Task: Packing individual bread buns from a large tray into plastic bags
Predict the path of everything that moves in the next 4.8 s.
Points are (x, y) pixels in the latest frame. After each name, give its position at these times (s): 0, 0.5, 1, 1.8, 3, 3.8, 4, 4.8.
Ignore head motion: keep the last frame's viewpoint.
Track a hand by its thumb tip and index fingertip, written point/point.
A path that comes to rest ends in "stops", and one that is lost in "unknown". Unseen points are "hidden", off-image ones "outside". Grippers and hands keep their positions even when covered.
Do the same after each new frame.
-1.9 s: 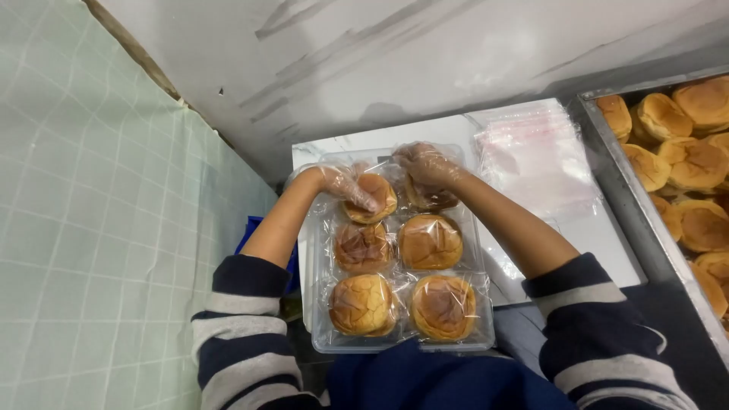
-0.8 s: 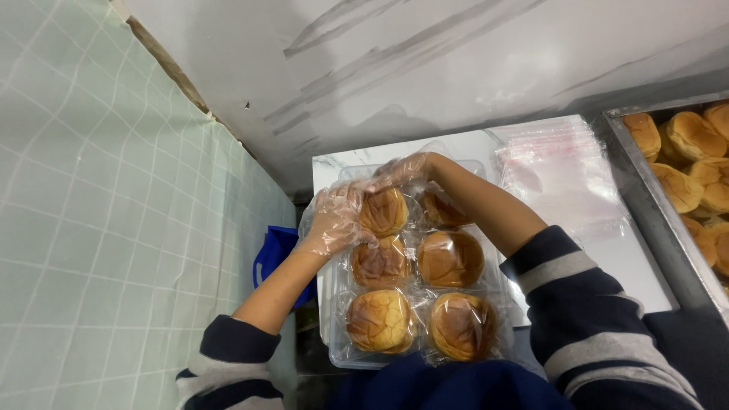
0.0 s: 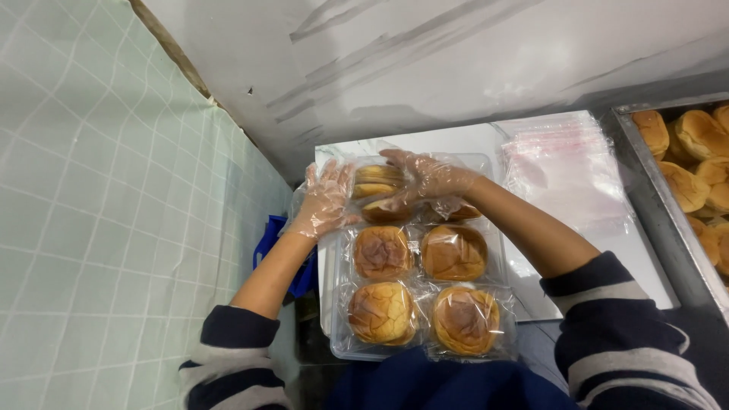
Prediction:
left hand: (359, 223)/(352, 166) (366, 226)/(352, 158) (353, 211)/(347, 193) (347, 207)/(340, 196) (339, 151)/(342, 153) (352, 257)/(347, 254) (376, 309)/(361, 258) (377, 333)/(360, 269)
right hand: (389, 210)/(378, 158) (391, 175)/(379, 153) (374, 180)/(369, 171) (360, 163)/(353, 156) (412, 144)/(406, 135) (375, 265)/(384, 247) (376, 262)/(373, 228) (393, 267)/(371, 234)

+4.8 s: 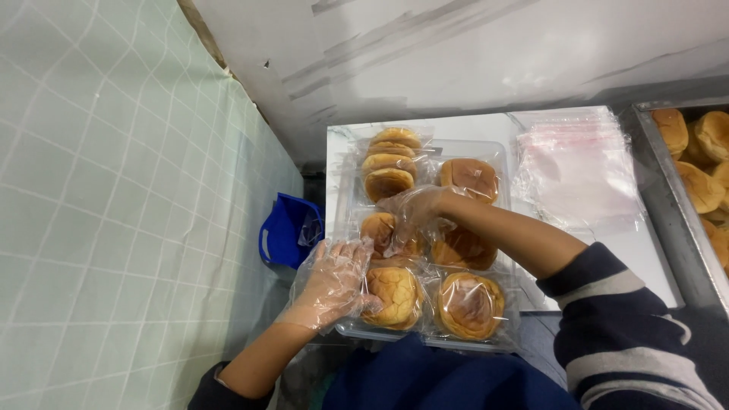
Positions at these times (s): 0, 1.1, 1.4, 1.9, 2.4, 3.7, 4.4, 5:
stack of bagged buns: (390, 235) (385, 211) (393, 200) stops
stack of bagged buns: (392, 297) (392, 297) (392, 297) (394, 299) (389, 281) (391, 249) stops
left hand: (382, 307)/(368, 244) (387, 319)/(368, 257) (390, 323)/(371, 262) (384, 331)/(371, 270) (379, 312)/(368, 258) (373, 283)/(365, 215) (457, 334)/(471, 270) (448, 328)/(472, 265)
right hand: (401, 245)/(380, 213) (377, 223)/(384, 179) (384, 262)/(392, 258) (374, 264)/(382, 268) (375, 253)/(381, 252) (403, 274)/(402, 228) (464, 189)/(458, 180) (474, 206)/(454, 170)

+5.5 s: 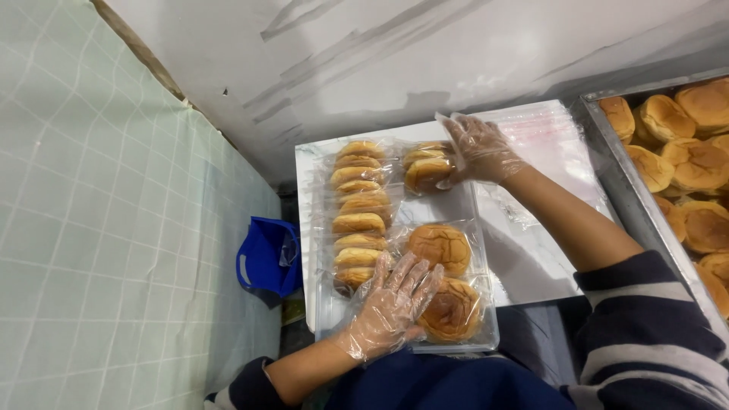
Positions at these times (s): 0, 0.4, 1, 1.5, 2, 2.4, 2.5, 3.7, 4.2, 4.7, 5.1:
stack of bagged buns: (437, 248) (437, 248) (439, 253) (441, 244) (433, 201) (437, 203) (428, 151) stops
stack of bagged buns: (449, 310) (449, 310) (449, 310) (449, 310) (449, 310) (449, 310) (449, 310) (435, 245) (432, 236) (427, 205) (428, 190)
clear plastic container: (401, 251) (401, 251) (401, 251) (401, 251) (401, 251) (401, 251) (401, 251) (401, 251) (403, 241) (396, 215) (395, 201)
left hand: (425, 335)/(439, 271) (426, 338)/(440, 272) (426, 337)/(449, 289) (427, 337)/(448, 288) (427, 338)/(448, 289) (426, 338)/(441, 289) (425, 337)/(439, 292) (419, 351)/(403, 327) (424, 345)/(412, 309) (426, 313)/(407, 281) (428, 298)/(407, 263)
right hand: (440, 193)/(438, 115) (434, 196)/(427, 173) (435, 246)/(422, 246) (442, 267)/(418, 213) (445, 236)/(428, 170) (445, 239)/(429, 202) (446, 265)/(420, 238) (441, 259)/(423, 217) (452, 250)/(428, 222) (429, 234)/(428, 182) (431, 216)/(435, 157)

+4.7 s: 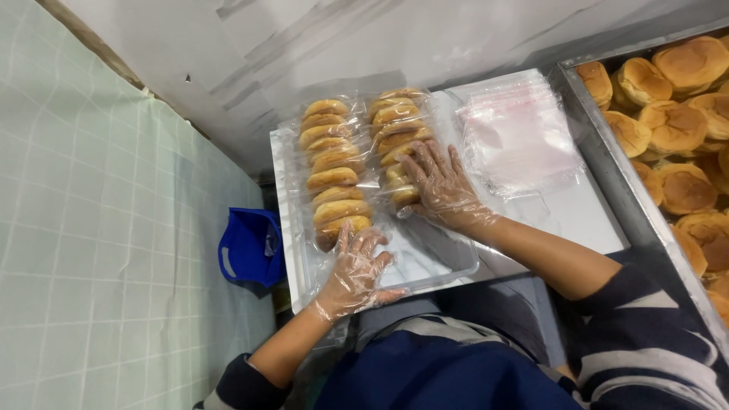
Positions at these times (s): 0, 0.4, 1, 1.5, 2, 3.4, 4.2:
stack of bagged buns: (407, 184) (407, 170) (408, 168) stops
left hand: (409, 293)/(389, 263) (410, 278)/(388, 245) (423, 245)/(406, 229) (422, 238)/(406, 213) (439, 230)/(423, 207) (468, 220)/(458, 206) (478, 220)/(469, 205)
right hand: (410, 214)/(405, 161) (411, 196)/(411, 135) (417, 171)/(420, 161) (454, 160)/(453, 145) (510, 169)/(511, 155) (504, 175)/(509, 164) (501, 161)/(505, 159)

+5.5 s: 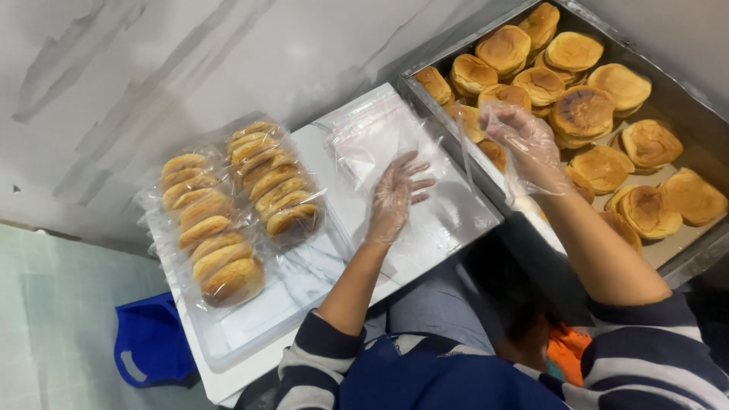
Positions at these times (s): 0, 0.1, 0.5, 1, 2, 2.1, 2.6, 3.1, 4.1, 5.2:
empty clear plastic bag: (461, 154) (459, 156) (476, 164) (474, 148) (477, 161) (475, 166) (472, 173) (472, 167) (467, 167) (472, 171)
left hand: (408, 181)/(410, 150) (409, 178)/(409, 150) (439, 181)/(440, 156) (440, 144)/(448, 131) (422, 135)/(438, 118) (421, 134)/(434, 118) (421, 135)/(442, 122) (426, 134)/(447, 123) (423, 137)/(456, 126) (431, 136)/(463, 129)
right hand: (486, 128)/(488, 117) (492, 133)/(490, 122) (500, 161)/(507, 152) (511, 145)/(517, 138) (515, 147)/(502, 145) (521, 145)/(504, 139) (561, 101)/(488, 133) (511, 146)/(500, 143) (579, 109)/(487, 123) (510, 156)/(474, 150)

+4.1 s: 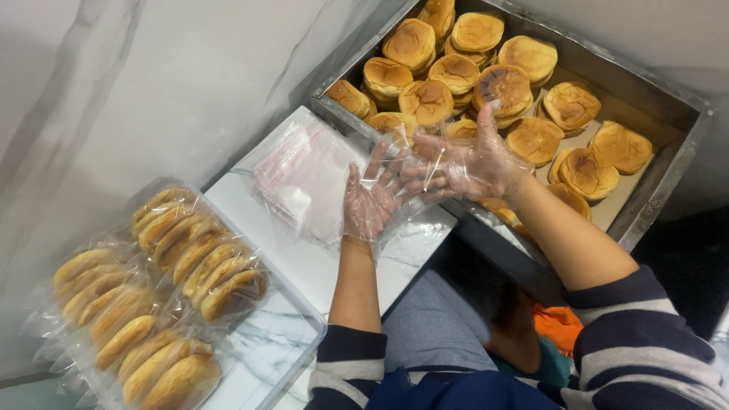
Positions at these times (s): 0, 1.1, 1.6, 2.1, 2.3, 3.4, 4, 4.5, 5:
empty clear plastic bag: (404, 184) (410, 188) (413, 198) (410, 196) (414, 199) (408, 201) (358, 193) stops
left hand: (349, 165)/(381, 145) (358, 162)/(389, 146) (365, 156)/(395, 143) (370, 166)/(382, 142) (379, 162)/(390, 140) (365, 167)/(380, 157) (332, 171)/(346, 158) stops
right hand: (495, 105)/(410, 136) (442, 168)/(405, 167) (435, 167)/(398, 164) (432, 171)/(396, 172) (428, 161)/(397, 164) (427, 154)/(387, 160) (493, 100)/(461, 108) (455, 136)/(454, 134) (438, 155)/(444, 131)

